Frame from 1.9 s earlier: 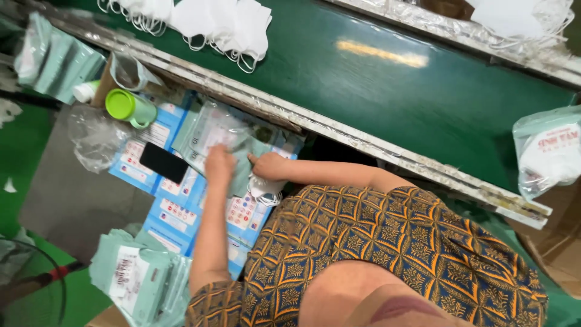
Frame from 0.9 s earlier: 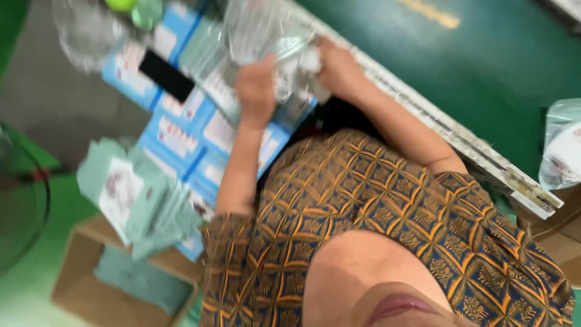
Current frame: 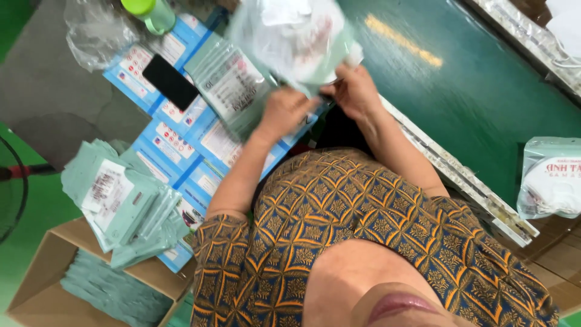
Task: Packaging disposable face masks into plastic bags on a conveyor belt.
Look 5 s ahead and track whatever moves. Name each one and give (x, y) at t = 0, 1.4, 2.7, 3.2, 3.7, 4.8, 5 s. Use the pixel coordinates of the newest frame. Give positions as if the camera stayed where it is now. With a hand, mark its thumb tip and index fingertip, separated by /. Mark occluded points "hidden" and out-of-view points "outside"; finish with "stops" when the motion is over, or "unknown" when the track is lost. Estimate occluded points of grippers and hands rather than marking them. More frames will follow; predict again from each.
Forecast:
stack of white face masks: (304, 44) (309, 126) outside hidden hidden hidden hidden
mint-green printed plastic bag: (295, 38) (310, 119) outside hidden hidden hidden hidden
stack of white face masks: outside outside outside outside (403, 46) (319, 88) (311, 97)
left hand: (317, 106)/(314, 102) (285, 97)/(282, 90) outside (344, 4)/outside (365, 77)/(367, 21) (321, 108)/(311, 85) (311, 112)/(297, 91)
right hand: (336, 64)/(328, 54) (325, 94)/(329, 89) (373, 66)/(381, 39) (396, 68)/(411, 39) (390, 71)/(407, 44) (353, 104)/(348, 71) (347, 99)/(341, 86)

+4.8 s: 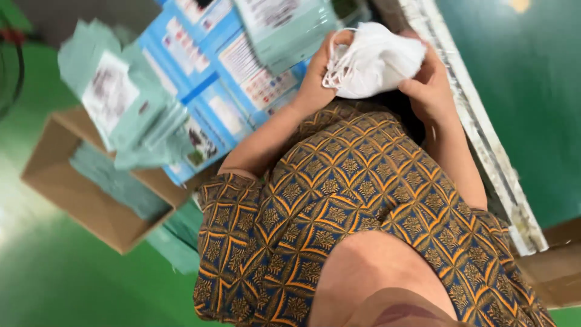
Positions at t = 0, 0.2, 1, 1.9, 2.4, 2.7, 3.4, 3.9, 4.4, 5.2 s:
stack of white face masks: (377, 62) (358, 66) (364, 49) (345, 69) (367, 43) (403, 26) (381, 1) (348, 95) (364, 75) (361, 76)
mint-green printed plastic bag: (286, 23) (286, 23) (286, 23) (281, 10) (325, 0) outside (368, 5) (356, 91) (368, 64) (365, 66)
left hand: (360, 73)/(357, 41) (345, 74)/(336, 43) (330, 66)/(326, 36) (284, 23)/(284, 19) (326, 33)/(333, 15) (356, 55)/(334, 60) (359, 78)/(360, 73) (348, 81)/(368, 61) (345, 46)/(348, 32) (345, 37)/(342, 42)
right hand: (405, 82)/(410, 33) (395, 71)/(392, 48) (375, 69)/(375, 50) (353, 84)/(346, 51) (365, 53)/(360, 32) (397, 22)/(409, 9) (390, 35)/(378, 32) (379, 86)/(371, 80) (379, 51)/(392, 15) (375, 52)/(381, 49)

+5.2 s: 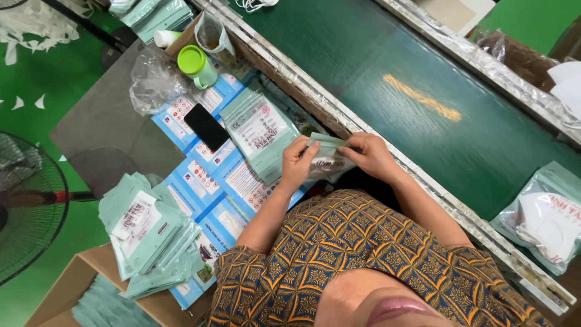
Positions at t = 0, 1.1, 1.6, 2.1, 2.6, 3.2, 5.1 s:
stack of white face masks: (329, 163) (531, 185) (531, 185) (531, 185) (531, 185) hidden hidden
mint-green printed plastic bag: (329, 156) (523, 182) (523, 182) (523, 182) (523, 182) hidden hidden
stack of white face masks: (257, 4) (257, 4) (257, 4) (257, 4) (257, 4) (257, 4) (388, 87)
left hand: (317, 145)/(317, 149) (378, 204)/(378, 192) (373, 198)/(372, 193) (374, 200)/(369, 197) (374, 196)/(372, 197) (365, 189)/(363, 191) (349, 64)/(348, 59)
right hand: (341, 152)/(346, 151) (393, 166)/(389, 152) (358, 133)/(359, 130) (362, 135)/(365, 134) (366, 132)/(370, 130) (361, 131)/(366, 129) (392, 97)/(400, 82)

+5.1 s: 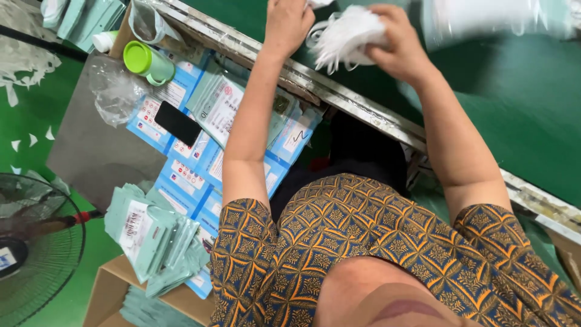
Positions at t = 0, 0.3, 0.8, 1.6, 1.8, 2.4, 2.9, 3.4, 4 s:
stack of white face masks: (347, 38) (349, 28) (356, 30) (303, 87) (299, 105) (302, 108) (301, 112) (304, 110) (322, 64)
mint-green printed plastic bag: (222, 109) (222, 109) (222, 109) (222, 109) (222, 109) (222, 109) (234, 115) (274, 75) (290, 52)
left hand: (310, 12)/(307, 6) (316, 31)/outside (338, 62)/(333, 29) (309, 97)/(296, 79) (306, 122)/(286, 103) (251, 137)/(249, 126) (229, 126)/(227, 124) (279, 103)/(274, 87) (311, 112)/(299, 110)
right hand: (364, 43)/(367, 22) (360, 42)/(372, 9) (341, 59)/outside (328, 83)/(318, 47) (312, 108)/(306, 94) (311, 111)/(304, 90) (311, 114)/(303, 94) (316, 107)/(306, 90) (331, 74)/(336, 66)

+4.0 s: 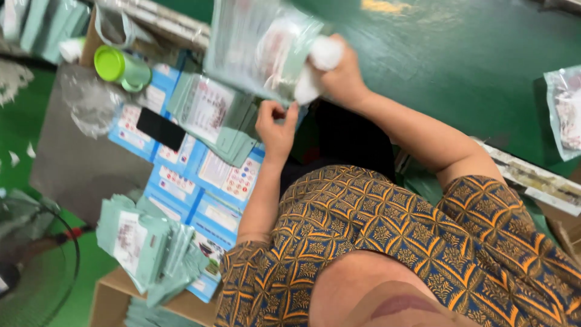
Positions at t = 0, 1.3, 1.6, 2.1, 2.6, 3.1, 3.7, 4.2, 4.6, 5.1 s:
stack of white face masks: (298, 59) (296, 137) (300, 139) (300, 145) (283, 140) (300, 30) (458, 140) (458, 140) hidden hidden
mint-green printed plastic bag: (261, 50) (296, 125) (295, 128) (297, 135) (275, 131) (290, 29) (454, 136) (454, 136) hidden hidden
stack of white face masks: hidden hidden hidden outside outside outside outside outside outside (443, 94)
left hand: (294, 108)/(281, 107) (291, 127)/(285, 110) (288, 119)/(284, 111) (283, 115)/(281, 109) (252, 115)/(247, 111) (237, 50)/(242, 38) (291, 40)/(293, 33) (227, 17)/outside outside (302, 90)/(306, 67)
right hand: (307, 68)/(312, 59) (303, 112)/(295, 106) (295, 112)/(289, 94) (294, 115)/(292, 104) (300, 109)/(303, 100) (299, 146)/(303, 139) (300, 152)/(305, 142) (302, 156)/(308, 147) (298, 154)/(302, 145) (321, 78)/(320, 57)

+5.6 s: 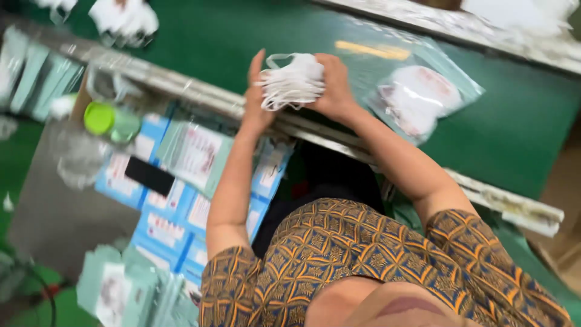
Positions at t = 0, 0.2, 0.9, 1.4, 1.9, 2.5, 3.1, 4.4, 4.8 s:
stack of white face masks: (293, 82) (285, 90) (296, 124) (293, 80) (259, 162) (246, 152) (250, 144) (260, 144) (260, 181)
mint-green printed plastic bag: (198, 156) (198, 156) (198, 156) (198, 156) (198, 156) (198, 156) (202, 158) (201, 156) (233, 148)
left hand: (286, 91)/(262, 55) (291, 91)/(273, 63) (284, 128)/(289, 105) (226, 169)/(218, 158) (288, 165)/(269, 127) (277, 148)/(262, 136) (225, 179)/(222, 167) (214, 168)/(214, 169) (241, 167)/(241, 162)
right hand: (293, 100)/(308, 64) (288, 101)/(296, 69) (301, 119)/(289, 100) (301, 92)/(295, 78) (291, 160)/(273, 147) (286, 141)/(275, 128) (284, 141)/(282, 132) (281, 144)/(280, 131) (286, 179)/(262, 179)

